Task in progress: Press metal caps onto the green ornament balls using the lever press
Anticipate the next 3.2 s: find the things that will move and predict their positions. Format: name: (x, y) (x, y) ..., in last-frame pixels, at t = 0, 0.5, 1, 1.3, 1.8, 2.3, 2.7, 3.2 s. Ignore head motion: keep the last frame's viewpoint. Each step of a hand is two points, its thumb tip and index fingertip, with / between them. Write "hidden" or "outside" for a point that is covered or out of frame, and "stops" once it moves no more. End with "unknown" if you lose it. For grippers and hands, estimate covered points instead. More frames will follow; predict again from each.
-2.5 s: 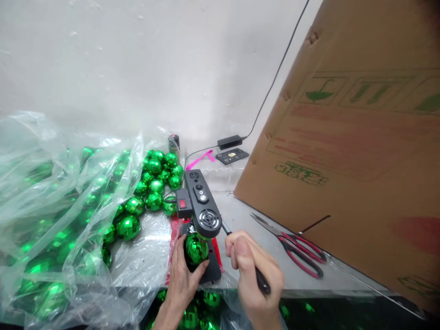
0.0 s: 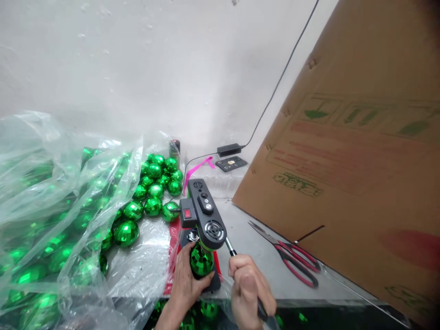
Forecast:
green faceted ornament ball: (201, 260) (202, 259) (202, 259) (198, 259) outside hidden hidden hidden
green faceted ornament ball: (170, 212) (170, 212) (170, 212) (170, 212) (170, 212) (170, 212) (175, 211) (155, 250)
black-handled press lever: (250, 287) (248, 283) (236, 284) (254, 270) (247, 277) stops
left hand: (206, 270)/(194, 244) (206, 267)/(194, 243) (206, 267)/(193, 243) (203, 273)/(186, 244) outside/(172, 313) unknown
right hand: (244, 269)/(233, 293) (243, 269)/(232, 292) (238, 283)/(224, 294) (246, 247)/(241, 284) (244, 261)/(237, 292) (241, 258)/(239, 287) (241, 259)/(236, 288) (243, 256)/(237, 286)

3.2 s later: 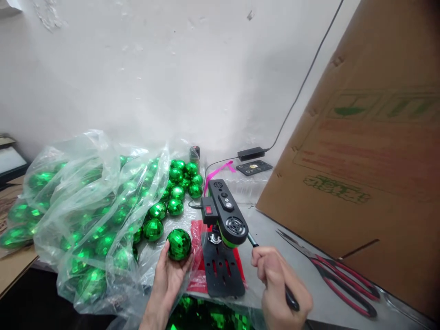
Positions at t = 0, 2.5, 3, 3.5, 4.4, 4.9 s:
green faceted ornament ball: (179, 245) (197, 252) (218, 259) (226, 262) stops
left hand: (168, 238)/(178, 239) (190, 246)/(192, 242) (222, 268)/(204, 243) (233, 275)/(215, 245) (233, 278)/(217, 248) (233, 278)/(218, 249)
right hand: (267, 253)/(261, 284) (282, 292)/(303, 270) (271, 254)/(252, 252) (268, 254)/(252, 255) (269, 267)/(259, 289) (272, 267)/(259, 292)

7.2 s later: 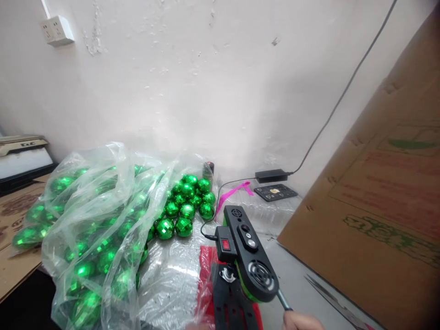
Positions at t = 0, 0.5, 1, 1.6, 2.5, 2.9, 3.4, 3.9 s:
green faceted ornament ball: (184, 226) (189, 229) (197, 294) (230, 309) (237, 312) stops
left hand: (207, 304)/(206, 286) (196, 234)/(184, 217) (195, 294)/(187, 271) (232, 326)/(219, 280) outside/(227, 282) outside/(227, 283) outside/(227, 283) outside/(229, 283)

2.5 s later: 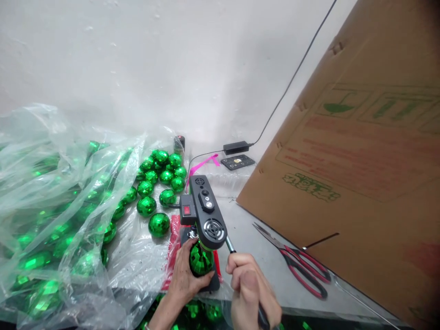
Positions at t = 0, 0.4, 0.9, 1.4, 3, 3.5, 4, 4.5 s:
green faceted ornament ball: (159, 225) (159, 225) (159, 225) (159, 225) (159, 225) (161, 224) (178, 240) (197, 259)
right hand: (246, 269)/(234, 295) (244, 273)/(232, 297) (244, 273)/(231, 299) (246, 272)/(231, 299) (244, 263)/(235, 295) (245, 264)/(236, 295) (247, 248)/(239, 287) (249, 254)/(241, 290)

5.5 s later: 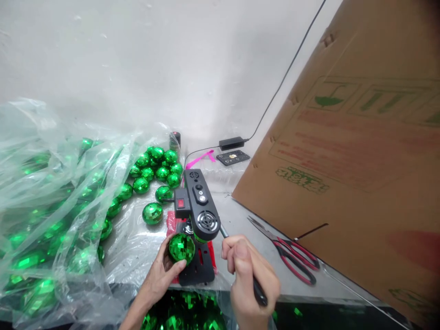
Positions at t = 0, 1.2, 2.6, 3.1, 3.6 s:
green faceted ornament ball: (181, 248) (185, 249) (195, 251) stops
left hand: (183, 258)/(176, 234) (184, 259)/(177, 232) (202, 264)/(191, 237) stops
right hand: (239, 244)/(229, 275) (238, 246)/(226, 275) (237, 257)/(227, 285) (236, 260)/(225, 286) (237, 262)/(226, 287)

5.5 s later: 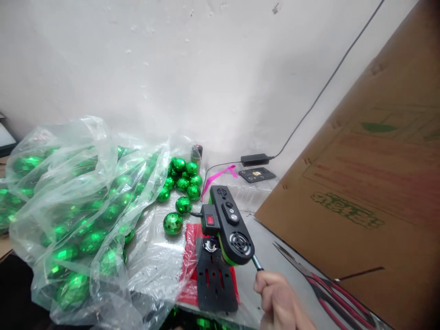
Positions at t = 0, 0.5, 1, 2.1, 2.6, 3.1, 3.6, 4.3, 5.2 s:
green faceted ornament ball: (173, 224) (173, 224) (173, 221) (183, 254) (209, 274) (214, 276) (217, 272) stops
black-handled press lever: (275, 299) hidden hidden (287, 304) (289, 304) (290, 306) (289, 306) (280, 312) (278, 313)

